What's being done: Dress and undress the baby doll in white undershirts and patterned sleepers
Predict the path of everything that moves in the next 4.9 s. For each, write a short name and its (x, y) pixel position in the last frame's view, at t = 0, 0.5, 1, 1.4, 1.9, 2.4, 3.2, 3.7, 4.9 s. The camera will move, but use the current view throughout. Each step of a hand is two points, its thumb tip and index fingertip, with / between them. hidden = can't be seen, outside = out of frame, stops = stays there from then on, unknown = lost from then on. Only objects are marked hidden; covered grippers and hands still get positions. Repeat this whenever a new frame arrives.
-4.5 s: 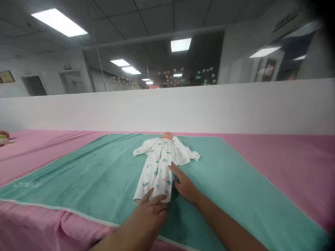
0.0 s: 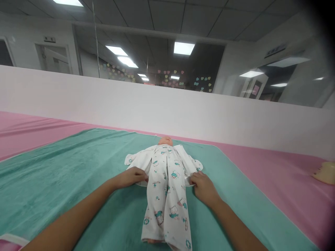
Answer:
white patterned baby pants: (167, 195) (167, 195) (167, 195) (167, 195) (167, 195) (167, 195) (167, 195) (173, 216) (175, 217)
left hand: (146, 176)/(145, 183) (141, 157)/(139, 152) (146, 146)/(146, 149) (162, 139)/(166, 139) (169, 174)/(161, 170) (163, 177)/(160, 173) (167, 181)/(157, 178) (160, 246)/(164, 235) (172, 247)/(174, 233)
right hand: (200, 186)/(193, 187) (197, 165)/(197, 174) (192, 163)/(193, 167) (191, 162)/(188, 160) (185, 155)/(180, 152) (180, 160)/(176, 157) (177, 171)/(170, 173) (173, 192)/(170, 192) (170, 198)/(182, 210)

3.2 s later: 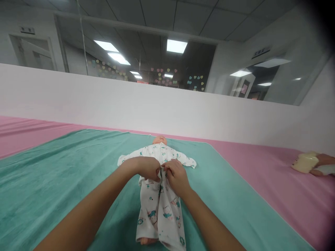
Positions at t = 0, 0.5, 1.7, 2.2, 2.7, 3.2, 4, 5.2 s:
white patterned baby pants: (160, 203) (166, 214) (168, 214) (166, 211) (163, 211) (162, 209) stops
left hand: (160, 180)/(150, 178) (154, 245)/(158, 233) (166, 244)/(168, 230) (162, 239)/(170, 229) outside (147, 245)/(152, 226) outside (154, 158)/(157, 156)
right hand: (171, 170)/(163, 172) (167, 191)/(164, 191) (163, 197)/(176, 208) (176, 178)/(175, 192) (167, 187)/(162, 184) (162, 192)/(161, 196) (159, 202)/(161, 203) (178, 172)/(173, 171)

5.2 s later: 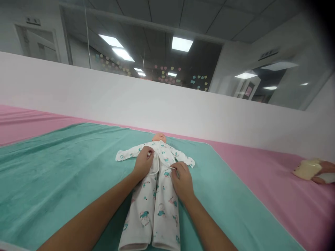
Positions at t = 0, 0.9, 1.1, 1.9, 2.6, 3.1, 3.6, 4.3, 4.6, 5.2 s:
left hand: (152, 155)/(155, 153) (154, 162)/(156, 161) (158, 162)/(157, 162) (162, 156)/(160, 159) stops
right hand: (176, 170)/(171, 169) (157, 158)/(162, 161) (160, 160)/(164, 164) (164, 157)/(162, 162) (162, 157)/(161, 164) (163, 157)/(162, 164) (161, 158)/(161, 164) (162, 159)/(161, 165) (162, 158)/(161, 164) (160, 161)/(161, 161)

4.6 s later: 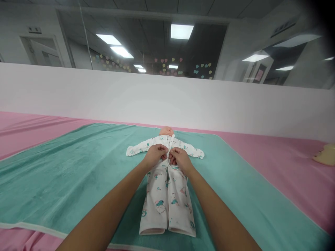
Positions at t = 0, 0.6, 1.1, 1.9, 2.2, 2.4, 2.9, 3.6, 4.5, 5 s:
left hand: (168, 150)/(168, 151) (168, 149)/(168, 152) (168, 150)/(167, 148) (168, 151)/(167, 149) (168, 150)/(168, 148) (169, 140)/(168, 145) (169, 141)/(166, 141) (168, 145)/(168, 143) stops
right hand: (171, 151)/(170, 156) (169, 153)/(170, 153) (169, 152)/(170, 154) (170, 152)/(170, 152) (171, 151)/(170, 151) (170, 151)/(169, 151) (170, 149)/(169, 151) (173, 144)/(171, 143) (170, 144)/(170, 145) (169, 145)/(168, 144)

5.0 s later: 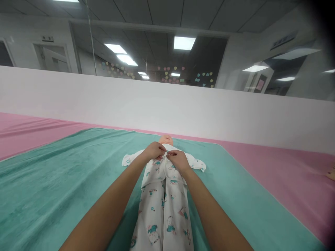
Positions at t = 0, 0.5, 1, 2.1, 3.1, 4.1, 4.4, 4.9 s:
left hand: (165, 154)/(167, 153) (164, 154)/(165, 153) (164, 153)/(165, 155) (166, 153)/(166, 149) (165, 154)/(165, 143) (163, 154)/(165, 149) stops

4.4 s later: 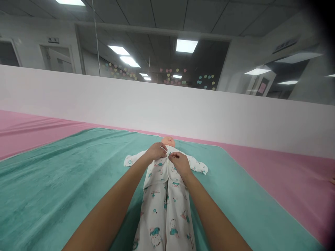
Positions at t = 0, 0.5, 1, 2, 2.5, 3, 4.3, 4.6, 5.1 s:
left hand: (166, 156)/(167, 151) (165, 155)/(166, 151) (166, 156)/(167, 154) (166, 156)/(167, 154) (167, 154)/(165, 156) (166, 155)/(164, 156) (164, 150)/(168, 145) stops
right hand: (171, 157)/(170, 156) (171, 156)/(170, 155) (171, 156)/(170, 155) (171, 156)/(170, 156) (171, 155)/(170, 156) (171, 156)/(170, 157) (170, 151)/(170, 149) (166, 145)/(168, 147) (169, 144)/(168, 147)

